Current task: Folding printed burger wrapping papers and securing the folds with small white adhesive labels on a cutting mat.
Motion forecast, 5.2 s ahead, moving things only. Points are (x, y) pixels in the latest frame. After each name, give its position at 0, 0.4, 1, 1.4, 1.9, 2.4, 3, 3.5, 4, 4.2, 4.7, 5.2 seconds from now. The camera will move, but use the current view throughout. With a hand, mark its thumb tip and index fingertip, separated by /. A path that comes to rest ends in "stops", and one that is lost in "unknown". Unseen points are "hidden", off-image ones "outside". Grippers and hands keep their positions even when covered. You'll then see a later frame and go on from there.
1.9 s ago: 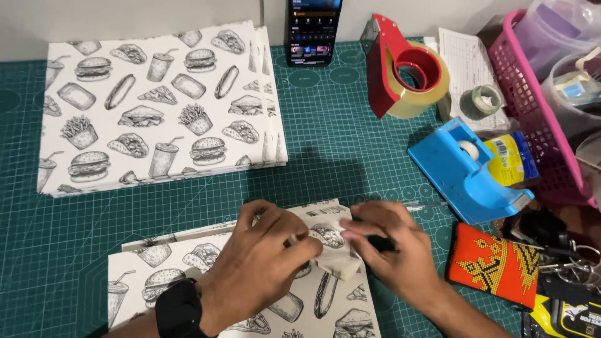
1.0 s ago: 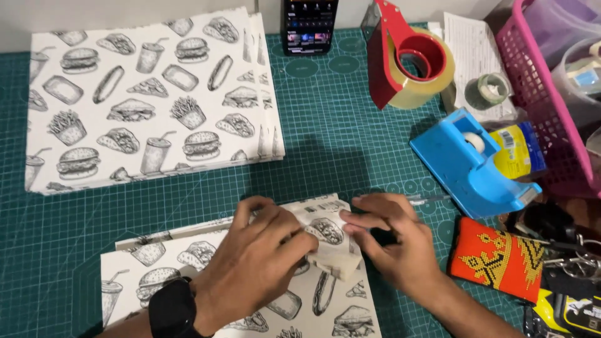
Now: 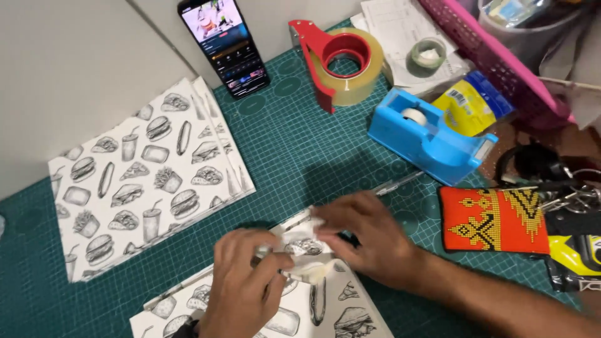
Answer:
batch of printed burger wrapping papers: (272, 305) (261, 312) (242, 325) (238, 327) (239, 324) (235, 335) outside outside outside outside outside outside
left hand: (277, 266)/(285, 262) (276, 261)/(288, 266) (250, 269)/(267, 269) (267, 266)/(263, 258) (260, 264)/(279, 256) (271, 267)/(278, 262) (279, 278)/(284, 274) outside outside (25, 333)/(29, 325) (72, 292)/(72, 276) (93, 295)/(77, 280)
right hand: (322, 240)/(315, 216) (320, 237)/(318, 209) (325, 239)/(318, 208) (328, 241)/(322, 208) (325, 236)/(318, 202) (319, 257)/(317, 242) (317, 280)/(319, 271) (327, 259)/(312, 260) (332, 258)/(317, 256) (333, 251)/(318, 252) (342, 215)/(332, 216) (330, 255)/(316, 256)

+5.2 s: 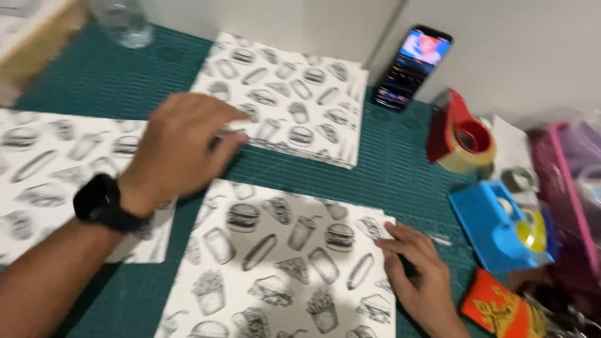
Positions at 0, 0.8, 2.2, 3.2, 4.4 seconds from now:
batch of printed burger wrapping papers: (286, 268) (286, 268) (295, 249) stops
left hand: (245, 138)/(249, 119) (371, 219)/(372, 200) (351, 223)/(365, 234) (344, 226)/(365, 235) (349, 226)/(362, 236)
right hand: (390, 253)/(378, 245) (391, 239)/(395, 223) (390, 240)/(394, 226) (387, 239)/(404, 217) (390, 238)/(406, 220)

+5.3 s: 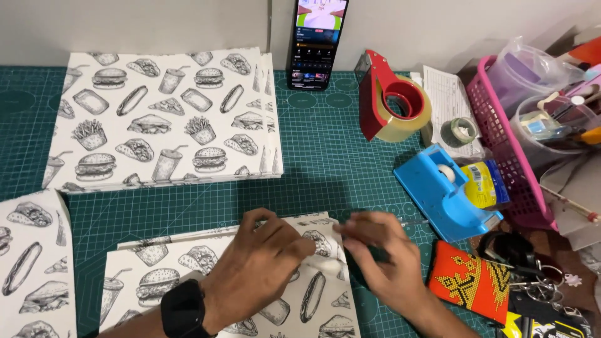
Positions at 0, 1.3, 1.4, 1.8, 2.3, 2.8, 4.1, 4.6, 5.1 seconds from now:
batch of printed burger wrapping papers: (237, 286) (236, 289) (236, 291) (236, 290) (233, 289) (225, 287) (229, 278) stops
left hand: (283, 249)/(309, 250) (293, 249)/(313, 243) (290, 250)/(303, 259) (286, 250)/(312, 244) (298, 248)/(309, 246) (292, 256)/(306, 255) (298, 253)/(304, 255) stops
right hand: (348, 243)/(348, 227) (334, 248)/(344, 222) (332, 246)/(341, 223) (335, 247)/(347, 219) (351, 257)/(350, 245) (309, 71)/(320, 22) (301, 71)/(322, 29) (298, 86)/(317, 48) (303, 66)/(323, 24)

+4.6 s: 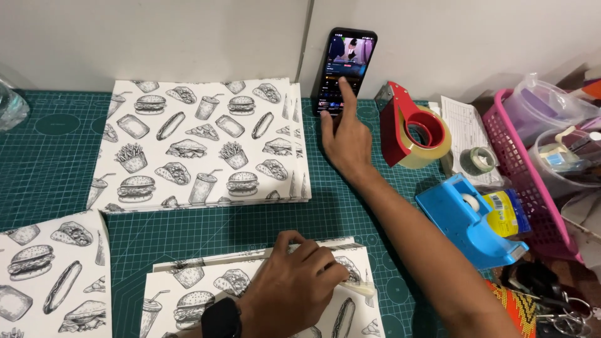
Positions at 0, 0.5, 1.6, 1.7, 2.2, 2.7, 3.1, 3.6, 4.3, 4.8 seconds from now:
batch of printed burger wrapping papers: (263, 299) (264, 299) (262, 298) (262, 299) (266, 303) (270, 313) (274, 310) stops
left hand: (333, 275)/(338, 277) (329, 277)/(335, 279) (330, 275)/(334, 278) (332, 276)/(336, 277) (331, 286)/(333, 289) (334, 280)/(337, 279) (332, 280)/(343, 281) (332, 288)/(334, 282) (328, 280)/(333, 282) (331, 281)/(337, 278)
right hand: (325, 113)/(346, 79) (332, 95)/(353, 58) (333, 96)/(356, 55) (333, 94)/(355, 55) (367, 232)/(362, 214) (365, 273)/(371, 255) (376, 270)/(381, 252) (366, 285)/(378, 268) (373, 283)/(383, 265) (363, 273)/(376, 250)

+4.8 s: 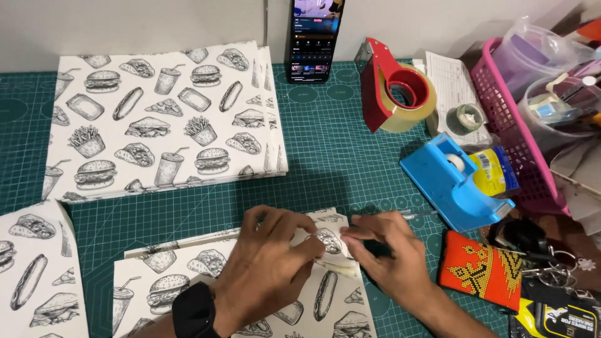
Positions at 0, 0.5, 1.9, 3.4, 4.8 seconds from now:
right hand: (343, 246)/(355, 221) (344, 243)/(353, 222) (344, 247)/(354, 220) (358, 244)/(359, 228) (343, 247)/(354, 223)

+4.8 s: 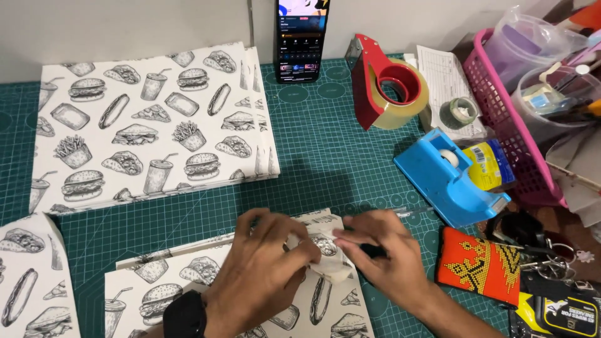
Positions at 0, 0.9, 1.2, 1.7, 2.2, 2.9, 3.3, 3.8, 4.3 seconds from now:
batch of printed burger wrapping papers: (246, 293) (244, 295) (244, 295) (243, 295) (244, 297) (249, 299) (284, 295) (277, 296) (267, 293)
left hand: (302, 263)/(314, 261) (296, 260)/(310, 260) (303, 263)/(311, 258) (303, 261)/(311, 258) (304, 263)/(311, 259) (301, 259)/(310, 253) (293, 266)/(305, 254) (297, 262)/(304, 248) (302, 266)/(311, 253)
right hand: (337, 248)/(347, 224) (336, 249)/(343, 221) (350, 252)/(347, 241) (342, 261)/(347, 239) (341, 255)/(347, 235) (338, 246)/(344, 224) (349, 244)/(346, 224) (340, 246)/(344, 217) (339, 246)/(343, 220)

